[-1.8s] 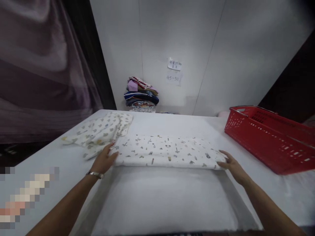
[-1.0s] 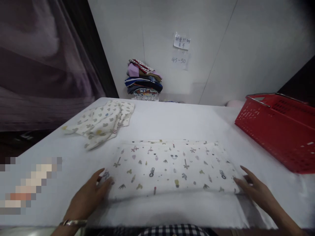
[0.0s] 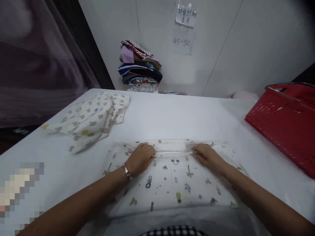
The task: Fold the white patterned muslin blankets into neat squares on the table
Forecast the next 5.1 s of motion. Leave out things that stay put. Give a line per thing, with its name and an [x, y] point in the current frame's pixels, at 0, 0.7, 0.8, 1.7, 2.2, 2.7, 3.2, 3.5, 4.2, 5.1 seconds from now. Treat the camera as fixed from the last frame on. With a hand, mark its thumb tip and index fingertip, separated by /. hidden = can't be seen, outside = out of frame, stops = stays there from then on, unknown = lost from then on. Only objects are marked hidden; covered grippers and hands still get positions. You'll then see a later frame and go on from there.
left hand: [154, 156]/[154, 157] [155, 149]/[158, 148] [156, 149]/[157, 149] [161, 146]/[159, 149] [161, 151]/[162, 145] [161, 148]/[160, 147] [161, 148]/[161, 145] [160, 150]/[161, 149] [165, 148]/[162, 149] [163, 143]/[163, 141]
right hand: [195, 153]/[192, 152] [193, 147]/[190, 147] [193, 148]/[190, 148] [189, 146]/[189, 149] [191, 146]/[188, 144] [191, 147]/[190, 148] [190, 145]/[189, 146] [192, 152]/[191, 154] [188, 147]/[188, 149] [187, 142]/[185, 143]

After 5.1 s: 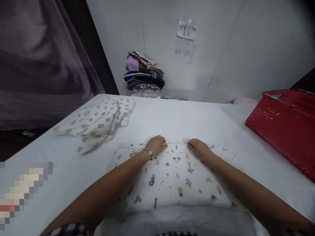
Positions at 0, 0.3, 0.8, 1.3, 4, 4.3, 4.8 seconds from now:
white muslin blanket with small colorful prints: [176, 172] [176, 172] [177, 173] [176, 175] [199, 175] [203, 175] [207, 182]
left hand: [166, 146]/[165, 144] [165, 147]/[165, 145] [165, 146]/[166, 145] [154, 151]/[153, 146] [144, 180]/[140, 178] [151, 184]/[148, 182] [154, 191]/[149, 179]
right hand: [189, 146]/[187, 147] [189, 146]/[188, 146] [190, 145]/[191, 146] [189, 148]/[191, 149] [268, 154]/[269, 149] [265, 161]/[272, 156] [210, 186]/[208, 171]

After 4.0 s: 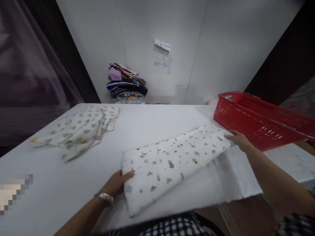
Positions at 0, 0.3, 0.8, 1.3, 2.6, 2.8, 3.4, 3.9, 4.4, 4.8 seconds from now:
white muslin blanket with small colorful prints: [178, 159] [182, 160] [183, 162] [183, 165] [178, 160] [179, 160] [182, 159] [182, 160] [181, 162] [179, 162]
left hand: [133, 170]/[129, 171] [139, 170]/[137, 173] [142, 178]/[137, 172] [133, 165]/[133, 166] [135, 159]/[134, 158] [132, 157]/[133, 158] [131, 157]/[132, 152] [130, 154]/[130, 151] [132, 159]/[132, 152] [132, 159]/[133, 154]
right hand: [224, 135]/[225, 133] [224, 142]/[229, 138] [188, 167]/[187, 157] [184, 165]/[184, 155] [142, 154]/[139, 152] [152, 150]/[149, 148] outside/[132, 219] [136, 222]/[135, 208] [134, 227]/[138, 222] [176, 144]/[173, 142]

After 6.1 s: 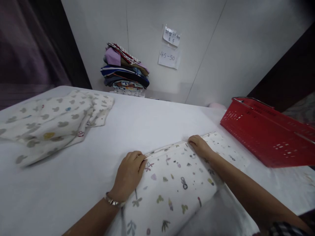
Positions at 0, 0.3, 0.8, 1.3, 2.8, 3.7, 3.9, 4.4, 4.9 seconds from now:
left hand: [146, 161]/[147, 161] [145, 161]/[146, 164] [147, 164]/[150, 158] [148, 160]/[147, 162] [148, 162]/[147, 165] [149, 167]/[152, 159] [150, 163]/[148, 166] [145, 160]/[142, 164] [141, 161]/[135, 167]
right hand: [190, 142]/[188, 143] [190, 142]/[188, 143] [192, 144]/[188, 143] [190, 143]/[186, 142] [192, 146]/[187, 142] [193, 149]/[188, 144] [192, 146]/[188, 143] [183, 142]/[182, 142] [184, 142]/[183, 136]

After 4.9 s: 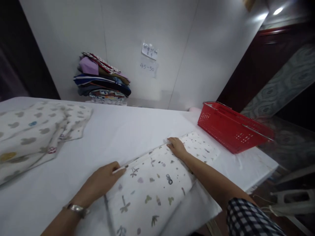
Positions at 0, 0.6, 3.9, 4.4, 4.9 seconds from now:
white muslin blanket with small colorful prints: [170, 168] [170, 168] hidden [144, 145] [150, 145]
right hand: [168, 144]/[167, 139] [184, 138]/[183, 135] unknown

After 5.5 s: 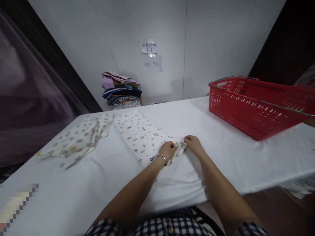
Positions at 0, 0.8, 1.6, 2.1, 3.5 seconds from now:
left hand: [177, 147]/[175, 149] [175, 147]/[177, 144] [175, 144]/[176, 144] [177, 144]/[178, 144] [179, 149]/[181, 145]

